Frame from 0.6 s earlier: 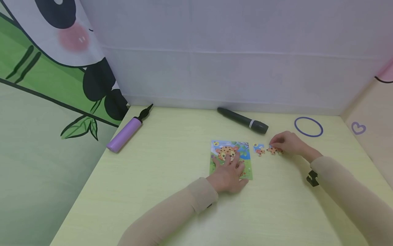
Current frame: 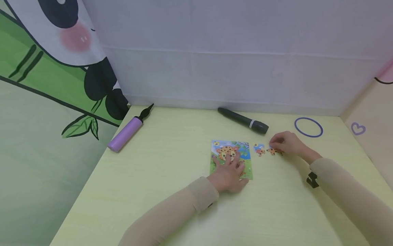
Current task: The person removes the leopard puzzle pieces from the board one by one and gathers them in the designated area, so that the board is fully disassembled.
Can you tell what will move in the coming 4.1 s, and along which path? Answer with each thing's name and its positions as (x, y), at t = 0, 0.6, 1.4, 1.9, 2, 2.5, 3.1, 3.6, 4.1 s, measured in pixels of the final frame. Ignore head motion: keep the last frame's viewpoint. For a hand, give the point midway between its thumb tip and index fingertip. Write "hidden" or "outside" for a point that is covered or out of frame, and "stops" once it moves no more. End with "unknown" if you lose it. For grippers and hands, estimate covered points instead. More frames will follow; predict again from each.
right hand: (264, 145) (248, 143) (235, 147) (236, 147) (236, 147) (234, 146) (231, 146) stops

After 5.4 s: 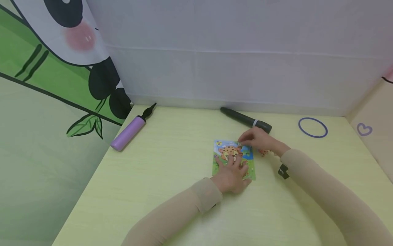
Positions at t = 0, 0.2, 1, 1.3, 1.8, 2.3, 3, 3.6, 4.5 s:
blue-green corner puzzle piece: (246, 149) (246, 148) (248, 162) (259, 167) (281, 171) (292, 171) stops
right hand: (234, 142) (235, 142) (243, 152) (256, 158) (277, 161) (286, 161) stops

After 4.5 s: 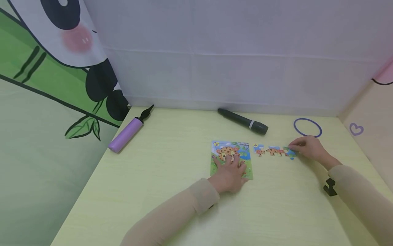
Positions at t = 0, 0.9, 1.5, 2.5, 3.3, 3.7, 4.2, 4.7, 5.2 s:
right hand: (282, 147) (269, 141) (246, 140) (229, 141) (223, 144) (223, 144) (222, 145) stops

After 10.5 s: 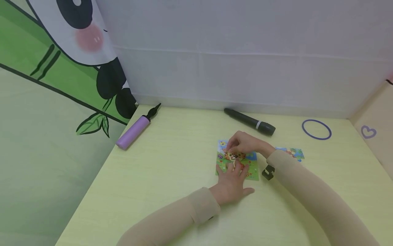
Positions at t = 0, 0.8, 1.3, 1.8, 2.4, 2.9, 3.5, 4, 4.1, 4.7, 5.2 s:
leopard face puzzle piece: (233, 158) (233, 157) (233, 157) (233, 157) (233, 156) (233, 157) (235, 152) (245, 148) (249, 149) (267, 157) (269, 158)
right hand: (222, 151) (222, 151) (222, 151) (222, 152) (222, 151) (222, 152) (226, 144) (238, 142) (243, 143) (261, 150) (263, 153)

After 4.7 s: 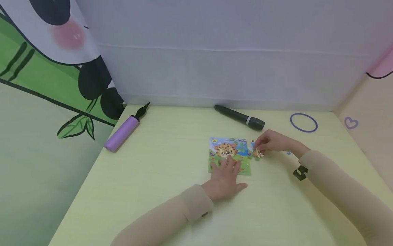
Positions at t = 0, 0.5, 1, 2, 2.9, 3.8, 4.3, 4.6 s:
right hand: (251, 148) (252, 151) (254, 152) (254, 151) (242, 147) (229, 148) stops

